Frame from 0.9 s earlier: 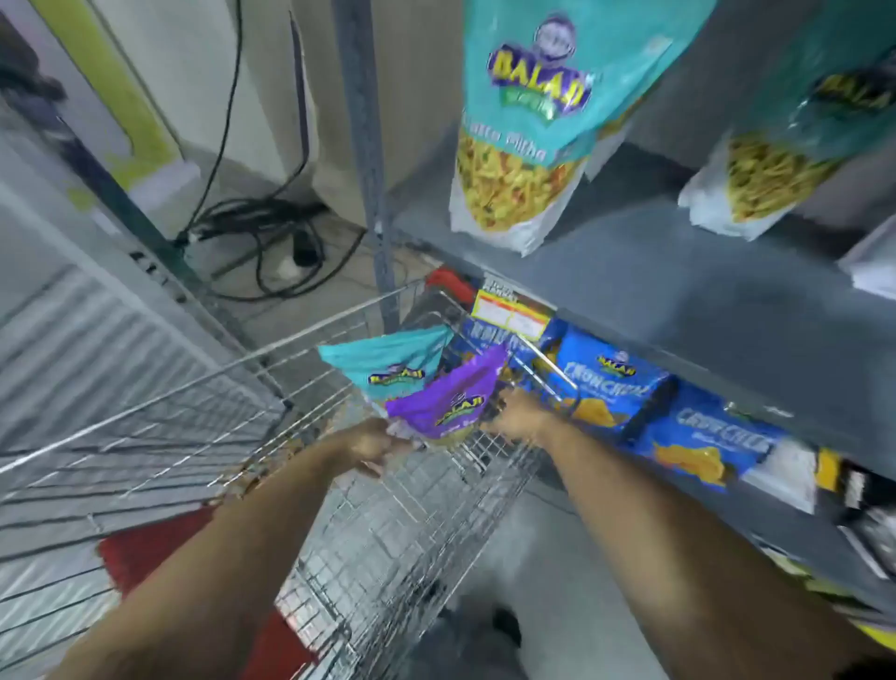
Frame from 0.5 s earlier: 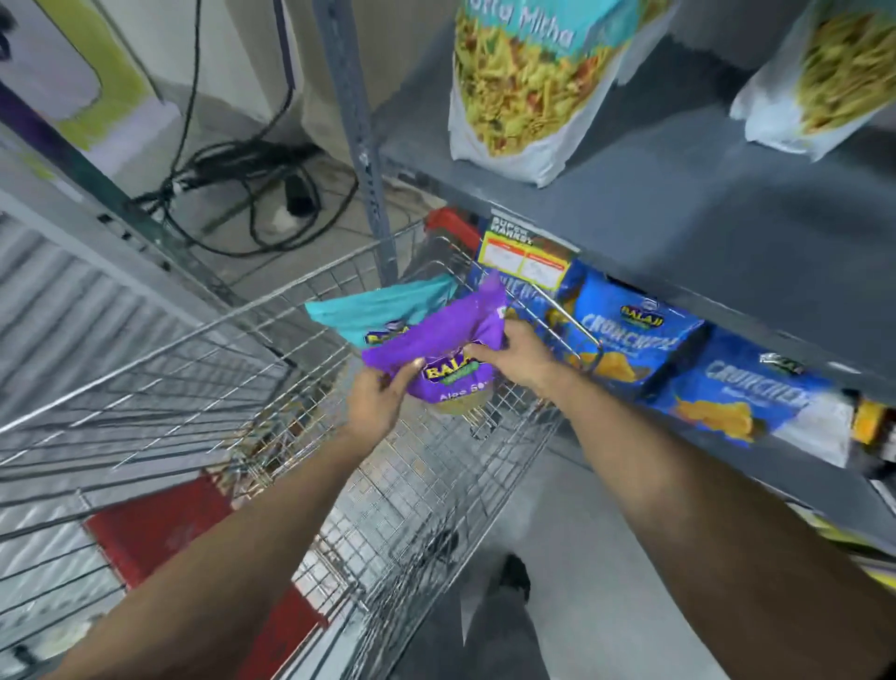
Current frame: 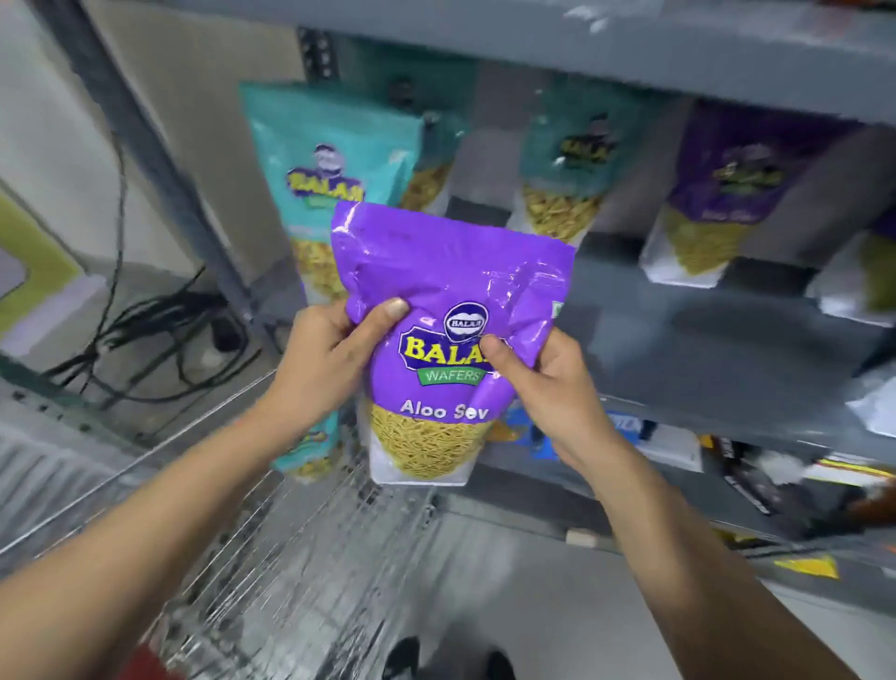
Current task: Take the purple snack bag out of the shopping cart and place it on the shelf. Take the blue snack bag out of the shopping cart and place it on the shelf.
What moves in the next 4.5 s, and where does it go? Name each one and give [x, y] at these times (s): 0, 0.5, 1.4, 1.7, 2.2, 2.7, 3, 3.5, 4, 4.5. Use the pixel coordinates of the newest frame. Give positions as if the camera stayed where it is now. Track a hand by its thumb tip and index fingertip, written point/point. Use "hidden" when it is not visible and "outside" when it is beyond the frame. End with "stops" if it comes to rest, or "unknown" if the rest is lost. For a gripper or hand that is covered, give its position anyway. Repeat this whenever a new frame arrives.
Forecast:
purple Balaji Aloo Sev bag: [441, 344] [773, 264] [775, 273] stops
teal Balaji Khatta Mitha bag: [311, 449] [311, 449] [311, 449] [311, 449] [286, 444] [300, 447] [478, 316] [556, 235] [557, 233] [536, 243]
left hand: [394, 304]/[397, 342] [726, 225]/[688, 265] [642, 318]/[607, 286] [356, 429]/[353, 418] [256, 453]/[244, 456] [243, 418]/[250, 402] [414, 239]/[405, 229] [513, 166]/[515, 158] [522, 268]/[485, 238] [496, 329]/[481, 299]
right hand: [480, 341]/[480, 325] [797, 254]/[809, 240] [764, 329]/[841, 314] [432, 421]/[444, 380] [313, 424]/[319, 413] [365, 420]/[369, 431] [559, 268]/[553, 254] [636, 191]/[636, 187] [562, 282]/[585, 258] [509, 335]/[540, 297]

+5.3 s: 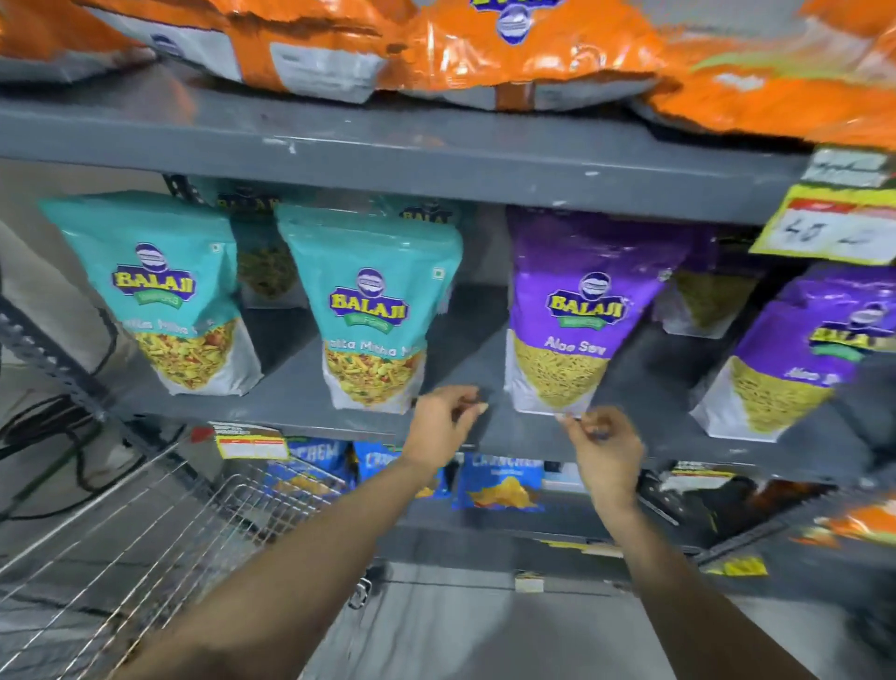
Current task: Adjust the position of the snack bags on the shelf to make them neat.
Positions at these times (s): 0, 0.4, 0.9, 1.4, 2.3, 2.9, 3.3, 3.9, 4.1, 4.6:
purple Balaji Aloo Sev bag: [581, 311] [586, 315] [600, 325] [599, 323] [590, 323] [590, 323] [590, 323] [596, 326] stops
left hand: [483, 410]/[476, 394] [555, 405]/[525, 381] [547, 342]/[528, 330] [563, 381]/[547, 346] [667, 437]/[657, 438] [731, 424]/[711, 416] [700, 439]/[674, 417] [550, 417]/[528, 379] [550, 419]/[519, 380] [313, 385]/[279, 383]
right hand: [558, 417]/[584, 426] [573, 408]/[591, 382] [636, 341]/[634, 337] [598, 395]/[608, 366] [742, 447]/[768, 445] [759, 436]/[787, 415] [764, 437]/[802, 418] [587, 426]/[610, 388] [590, 421]/[632, 384] [413, 412]/[438, 380]

